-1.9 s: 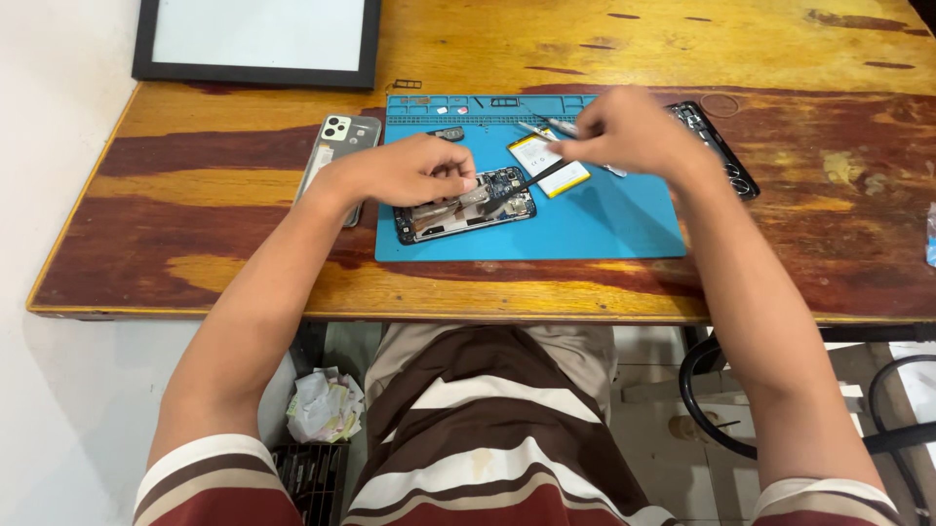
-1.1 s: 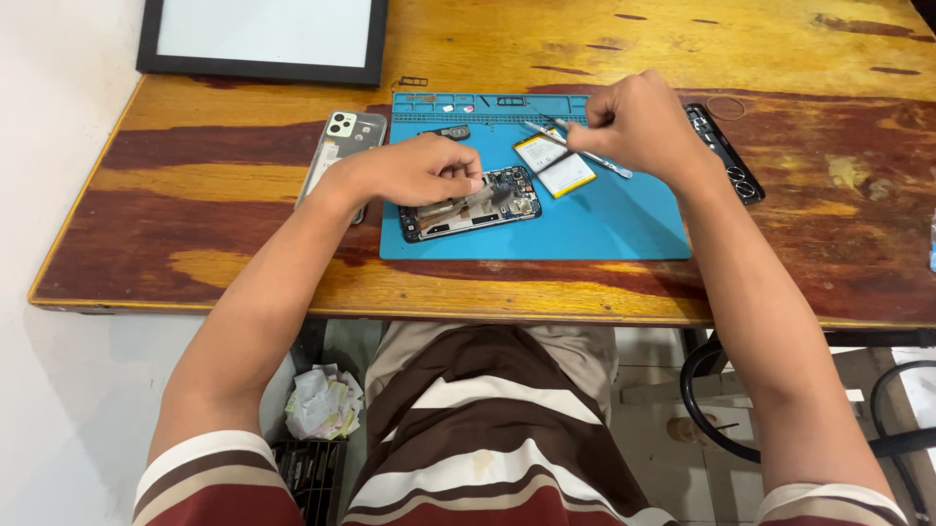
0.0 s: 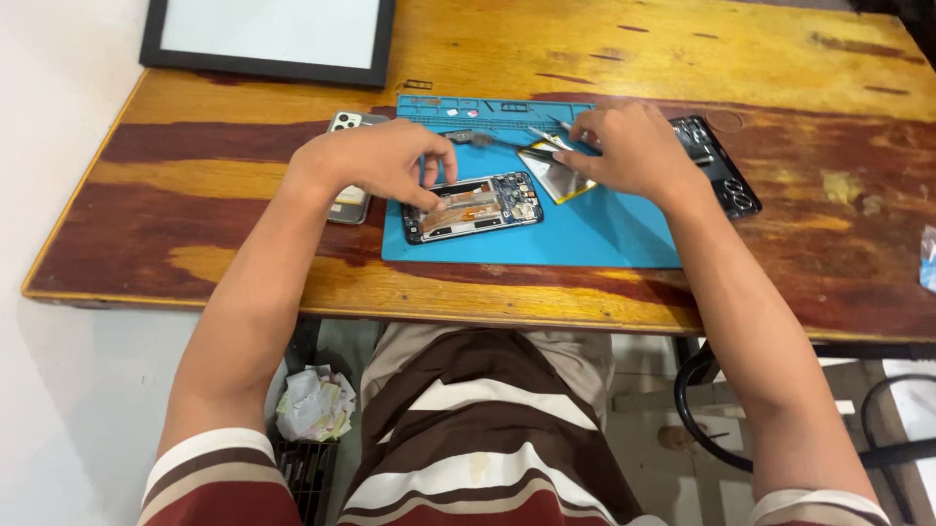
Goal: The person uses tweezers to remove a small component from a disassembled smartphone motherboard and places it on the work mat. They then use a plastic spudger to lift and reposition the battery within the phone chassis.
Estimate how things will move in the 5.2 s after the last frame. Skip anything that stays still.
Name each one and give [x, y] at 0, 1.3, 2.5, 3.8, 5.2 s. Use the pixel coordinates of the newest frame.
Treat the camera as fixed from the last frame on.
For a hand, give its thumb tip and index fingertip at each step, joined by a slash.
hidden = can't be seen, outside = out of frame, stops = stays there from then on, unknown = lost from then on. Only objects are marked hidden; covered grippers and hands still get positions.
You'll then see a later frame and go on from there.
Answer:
left hand: [438, 212]/[444, 181] [436, 250]/[442, 227] [453, 214]/[461, 196] [469, 205]/[499, 196] [470, 207]/[489, 196]
right hand: [560, 158]/[577, 147] [497, 250]/[497, 225] [516, 212]/[503, 189] [529, 216]/[513, 204] [521, 217]/[516, 207]

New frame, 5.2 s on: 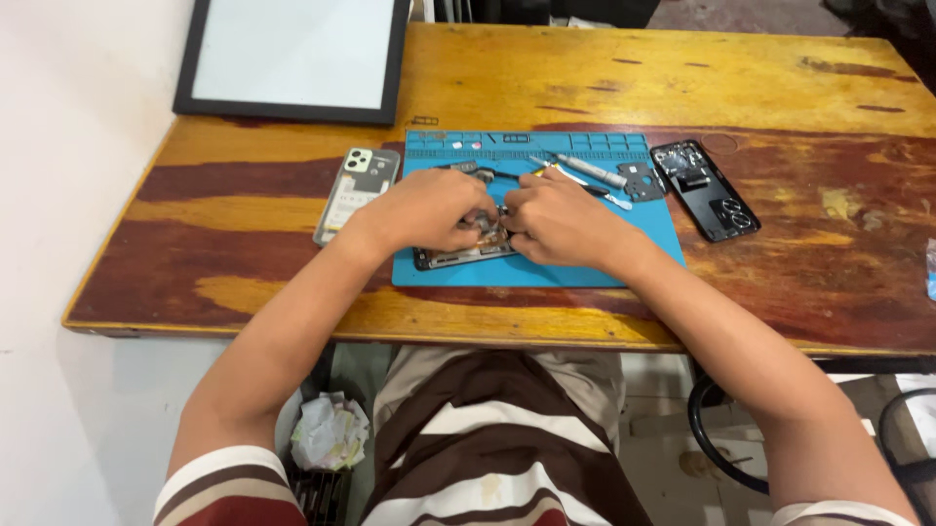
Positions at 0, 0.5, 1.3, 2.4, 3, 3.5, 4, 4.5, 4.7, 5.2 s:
black cleaning brush: [507, 177] [507, 177] [507, 177] [546, 160] [547, 198] [540, 202] [545, 203] [547, 211] [565, 212] [557, 221]
right hand: [521, 242]/[516, 232] [549, 199]/[525, 191] [527, 232]/[510, 223] [566, 160]/[572, 158] [567, 203]/[584, 204] [558, 207]/[573, 207] [562, 210]/[581, 210] [571, 216]/[591, 213] [583, 216]/[600, 212] [579, 221]/[593, 216]

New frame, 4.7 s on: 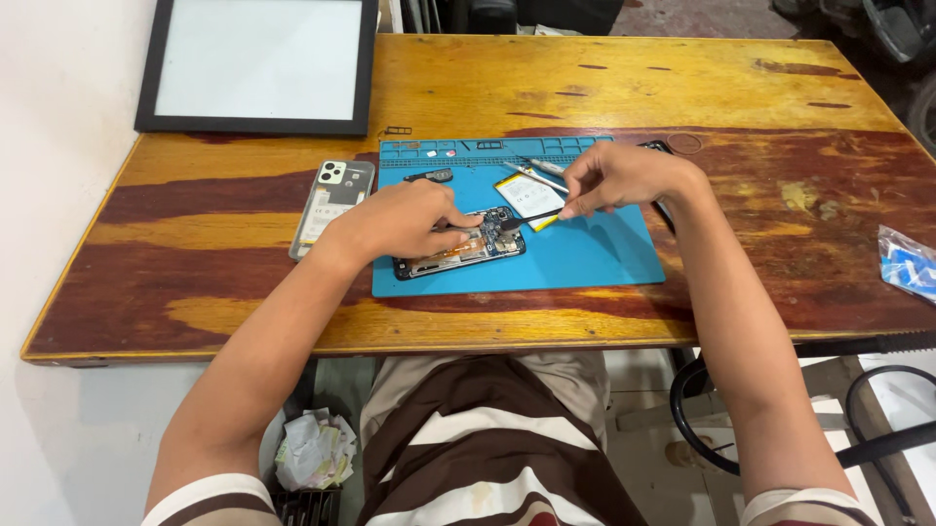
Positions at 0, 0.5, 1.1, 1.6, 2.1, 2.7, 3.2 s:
black cleaning brush: [544, 215] [537, 223] [538, 178] [538, 165] [497, 202] [528, 155] [546, 154]
open smartphone chassis with motherboard: [459, 244] [460, 244] [462, 244] [458, 241] [455, 244] [494, 255] [517, 245]
left hand: [465, 241]/[482, 225] [461, 240]/[483, 222] [470, 278]/[465, 205] [464, 269]/[459, 208] [442, 238]/[432, 210] [451, 289]/[473, 228] [479, 274]/[495, 211]
right hand: [561, 217]/[577, 213] [558, 223]/[571, 218] [557, 181]/[568, 178] [555, 175]/[568, 172] [527, 204]/[522, 197] [547, 164]/[548, 155] [561, 177]/[555, 164]

